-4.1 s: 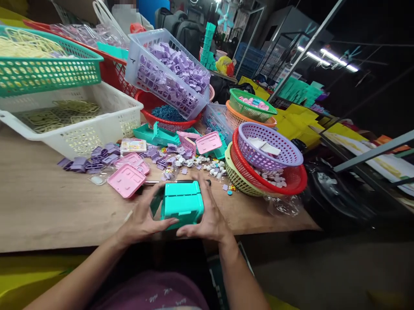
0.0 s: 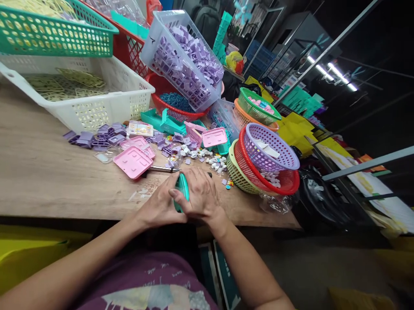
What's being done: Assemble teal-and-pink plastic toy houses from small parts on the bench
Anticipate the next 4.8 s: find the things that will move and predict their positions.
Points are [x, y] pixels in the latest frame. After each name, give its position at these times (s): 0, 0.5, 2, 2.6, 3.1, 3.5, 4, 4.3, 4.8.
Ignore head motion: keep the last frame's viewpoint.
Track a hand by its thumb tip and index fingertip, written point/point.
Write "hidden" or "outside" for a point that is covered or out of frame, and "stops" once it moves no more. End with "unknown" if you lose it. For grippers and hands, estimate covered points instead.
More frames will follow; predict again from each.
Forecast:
teal plastic toy house body: [182, 191] [197, 193] [201, 206] [200, 210] [198, 210] [195, 197] [195, 184] [195, 183] [166, 194]
left hand: [189, 211]/[190, 174] [200, 210]/[199, 168] [204, 186]/[198, 200] [206, 195]/[201, 206] [207, 194]/[202, 204] [203, 211]/[197, 181] [192, 190]/[190, 179] [191, 190]/[189, 179] [170, 187]/[168, 174]
right hand: [172, 189]/[179, 174] [215, 186]/[201, 168] [216, 190]/[213, 205] [213, 193]/[212, 208] [211, 193]/[206, 207] [210, 183]/[205, 189] [167, 190]/[177, 176] [170, 182]/[178, 179] [190, 163]/[180, 172]

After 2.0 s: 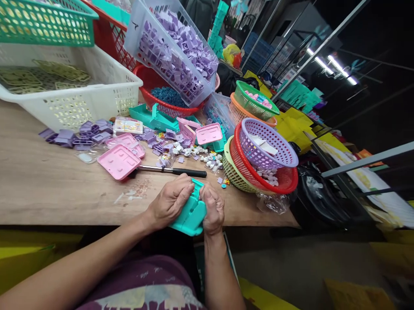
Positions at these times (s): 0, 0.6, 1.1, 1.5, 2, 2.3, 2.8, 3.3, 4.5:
teal plastic toy house body: [191, 209] [190, 213] [188, 213] [185, 199] [186, 184] [187, 183] [153, 197] [153, 198] [158, 190]
small black-handled mallet: [169, 171] [169, 171] [169, 171] [169, 171] [169, 171] [169, 171] [169, 171] [172, 170] [228, 202]
left hand: [193, 188]/[187, 202] [196, 198]/[190, 209] [196, 196]/[192, 207] [193, 214]/[188, 181] [184, 191]/[181, 179] [183, 190]/[181, 179] [156, 189]/[157, 175] [154, 183]/[153, 179] [162, 177]/[152, 176]
right hand: [208, 192]/[204, 207] [205, 194]/[204, 211] [202, 195]/[197, 210] [201, 184]/[195, 190] [155, 192]/[166, 177] [158, 183]/[168, 180] [180, 162]/[170, 171] [149, 158]/[153, 154] [224, 210]/[219, 197]

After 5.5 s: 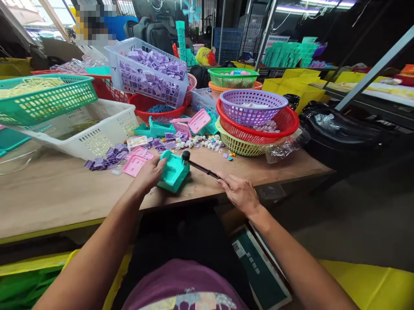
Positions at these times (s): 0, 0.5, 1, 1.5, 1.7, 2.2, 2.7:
teal plastic toy house body: [173, 172] [175, 169] [175, 167] [183, 160] [185, 158] [175, 176] [192, 163]
small black-handled mallet: [206, 171] [198, 181] [187, 173] [172, 159] [168, 151] [209, 151] [215, 151]
left hand: [169, 161]/[169, 165] [169, 159]/[173, 154] [159, 156]/[157, 148] [182, 169]/[166, 151] [183, 170]/[166, 155] [171, 162]/[174, 156] [179, 176]/[177, 172]
right hand: [220, 182]/[217, 172] [220, 190]/[215, 178] [213, 181]/[209, 172] [197, 166]/[193, 155] [203, 166]/[199, 154] [225, 166]/[224, 157] [205, 170]/[206, 166]

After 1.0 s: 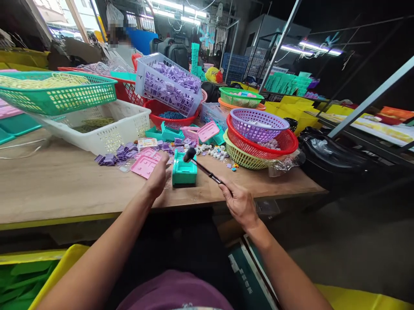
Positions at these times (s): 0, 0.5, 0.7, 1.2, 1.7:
teal plastic toy house body: [184, 169] [192, 163] [194, 162] [184, 177] [203, 167]
small black-handled mallet: [208, 172] [197, 160] [202, 153] [227, 158] [227, 160]
left hand: [173, 156]/[169, 149] [191, 171]/[176, 152] [192, 173]/[176, 156] [183, 164]/[185, 158] [190, 177]/[190, 172]
right hand: [221, 185]/[217, 177] [207, 170]/[203, 160] [214, 170]/[211, 159] [234, 173]/[231, 165] [215, 174]/[215, 171]

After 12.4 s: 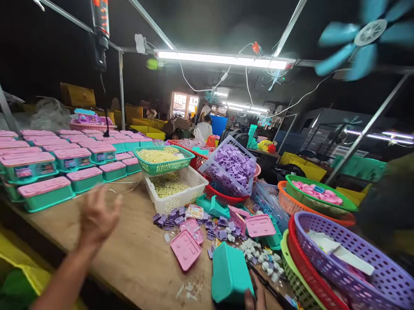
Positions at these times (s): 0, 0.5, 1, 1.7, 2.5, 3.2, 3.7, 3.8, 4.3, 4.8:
teal plastic toy house body: [231, 274] [235, 268] [233, 277] [227, 260] stops
left hand: [124, 199]/[112, 185] [222, 274]/[218, 243] [231, 281]/[234, 251] [204, 239]/[206, 225] [189, 221]/[191, 216] [204, 213]/[204, 210] [201, 225]/[200, 224] [196, 233]/[195, 232] [203, 220]/[202, 219] [185, 215]/[184, 214]

